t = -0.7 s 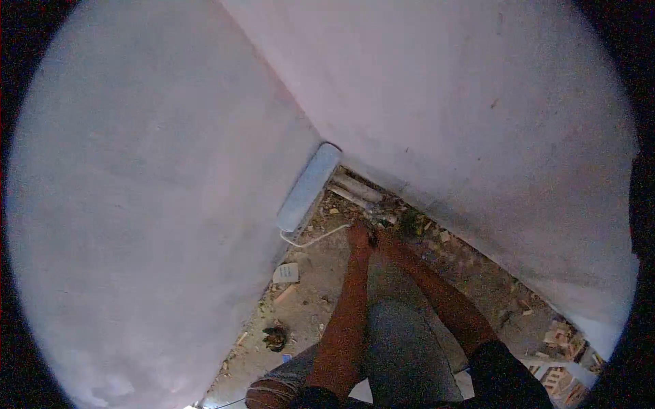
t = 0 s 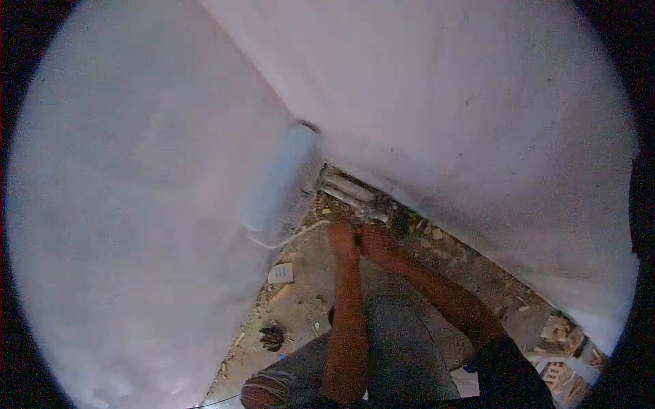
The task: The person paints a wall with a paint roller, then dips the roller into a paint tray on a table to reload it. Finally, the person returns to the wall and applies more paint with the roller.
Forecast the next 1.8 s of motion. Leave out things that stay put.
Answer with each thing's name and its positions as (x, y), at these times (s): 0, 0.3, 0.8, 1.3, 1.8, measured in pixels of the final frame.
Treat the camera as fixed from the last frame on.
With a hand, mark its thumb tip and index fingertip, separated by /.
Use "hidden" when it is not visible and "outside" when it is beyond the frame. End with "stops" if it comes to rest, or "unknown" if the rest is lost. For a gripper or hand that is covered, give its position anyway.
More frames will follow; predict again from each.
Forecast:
paint roller: (278, 179) (272, 175) (249, 160) (269, 173) (286, 181)
left hand: (346, 215)/(350, 214) (340, 214)/(342, 213) (330, 207)/(323, 206) (350, 222)/(349, 223) (351, 220)/(355, 221)
right hand: (356, 244)/(359, 239) (348, 238)/(352, 236) (336, 233)/(339, 229) (345, 241)/(347, 237) (362, 248)/(363, 238)

